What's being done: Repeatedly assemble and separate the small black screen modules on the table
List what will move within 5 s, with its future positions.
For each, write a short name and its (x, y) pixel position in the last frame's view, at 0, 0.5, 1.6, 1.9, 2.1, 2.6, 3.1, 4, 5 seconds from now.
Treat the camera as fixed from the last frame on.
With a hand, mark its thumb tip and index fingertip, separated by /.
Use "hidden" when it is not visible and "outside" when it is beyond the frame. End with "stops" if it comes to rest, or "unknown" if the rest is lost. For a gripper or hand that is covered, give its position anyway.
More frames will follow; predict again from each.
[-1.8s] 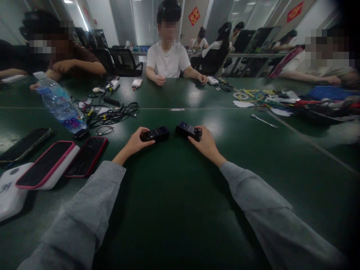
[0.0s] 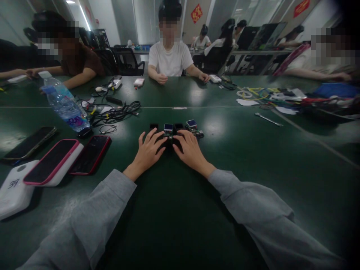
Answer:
circuit board with small screen: (193, 128) (193, 128) (193, 128) (193, 128) (193, 128) (193, 128) (193, 128) (190, 126) (185, 132)
left hand: (164, 148)/(169, 139) (164, 149)/(169, 136) (154, 138)/(153, 130) (155, 138)/(154, 131) (155, 137)/(154, 131) (163, 144)/(158, 131) (162, 145)/(161, 133) stops
right hand: (175, 145)/(173, 137) (175, 146)/(169, 135) (177, 145)/(172, 133) (176, 145)/(171, 133) (176, 145)/(171, 134) (175, 145)/(171, 135) (177, 143)/(172, 135) (186, 136)/(183, 127) (188, 136)/(185, 128)

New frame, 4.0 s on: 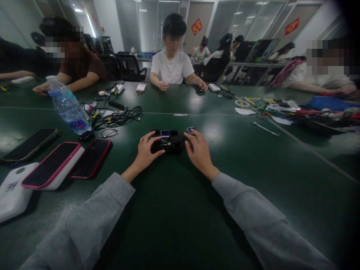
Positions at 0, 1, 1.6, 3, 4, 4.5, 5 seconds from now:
circuit board with small screen: (191, 133) (186, 139) (184, 138) (183, 138) (184, 139) (185, 139) (188, 143)
right hand: (187, 143)/(184, 134) (189, 143)/(185, 135) (187, 143)/(184, 135) (178, 153)/(178, 136) (179, 153)/(179, 136) (180, 154)/(180, 138) (185, 150)/(188, 136)

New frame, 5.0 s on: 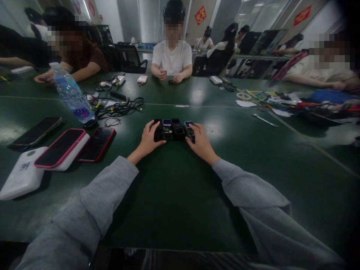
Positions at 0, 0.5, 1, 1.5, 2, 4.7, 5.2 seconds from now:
circuit board with small screen: (190, 130) (199, 136) hidden hidden hidden hidden hidden
right hand: (187, 138)/(190, 124) (199, 144)/(199, 130) unknown

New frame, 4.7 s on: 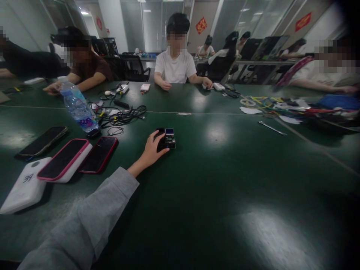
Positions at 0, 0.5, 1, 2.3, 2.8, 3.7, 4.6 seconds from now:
black module cover shell: hidden hidden (276, 175) (182, 139) stops
circuit board with small screen: (170, 138) (170, 138) (170, 138) (170, 138) (171, 138) (172, 136) (179, 154)

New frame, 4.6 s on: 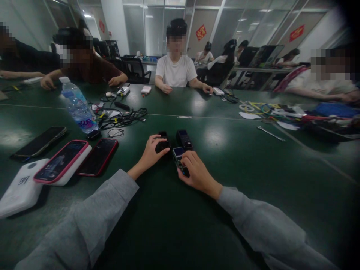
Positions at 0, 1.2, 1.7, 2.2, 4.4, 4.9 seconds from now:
circuit board with small screen: (181, 159) hidden outside hidden hidden hidden
left hand: (168, 149)/(166, 141) (160, 141)/(160, 137) (160, 136)/(159, 130) (160, 137)/(162, 133) (160, 135)/(161, 137) (162, 136)/(163, 138)

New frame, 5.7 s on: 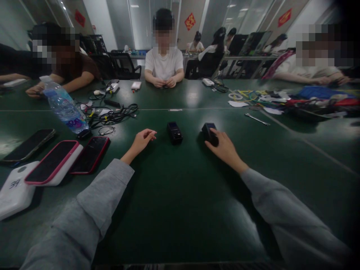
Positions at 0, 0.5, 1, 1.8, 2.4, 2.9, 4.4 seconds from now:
black module cover shell: (211, 134) (176, 133) (174, 134) (173, 132) (174, 131) (175, 130) (185, 123)
black module cover shell: (174, 133) (166, 134) (164, 134) (161, 133) (159, 130) (159, 130) (145, 130)
left hand: (154, 133)/(155, 133) (163, 147)/(162, 129) (163, 144)/(165, 131) (160, 141)/(161, 130) (162, 141)/(163, 137) (161, 141)/(161, 137) (148, 140)/(149, 136)
right hand: (207, 142)/(212, 129) (173, 143)/(174, 128) (173, 143)/(171, 131) (174, 143)/(174, 138) (176, 140)/(175, 137) (176, 140)/(176, 137) (184, 135)/(183, 133)

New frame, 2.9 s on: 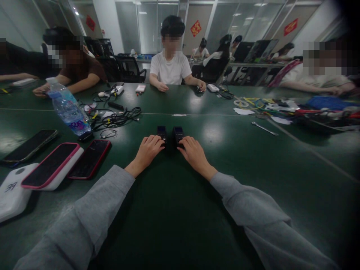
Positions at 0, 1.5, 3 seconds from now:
black module cover shell: (179, 137) (189, 130) (177, 136)
black module cover shell: (161, 136) (148, 135) (150, 135)
left hand: (163, 147)/(163, 143) (150, 146)/(151, 142) (150, 143)/(152, 137)
right hand: (180, 147)/(179, 144) (188, 143)/(186, 140) (187, 138)/(185, 133)

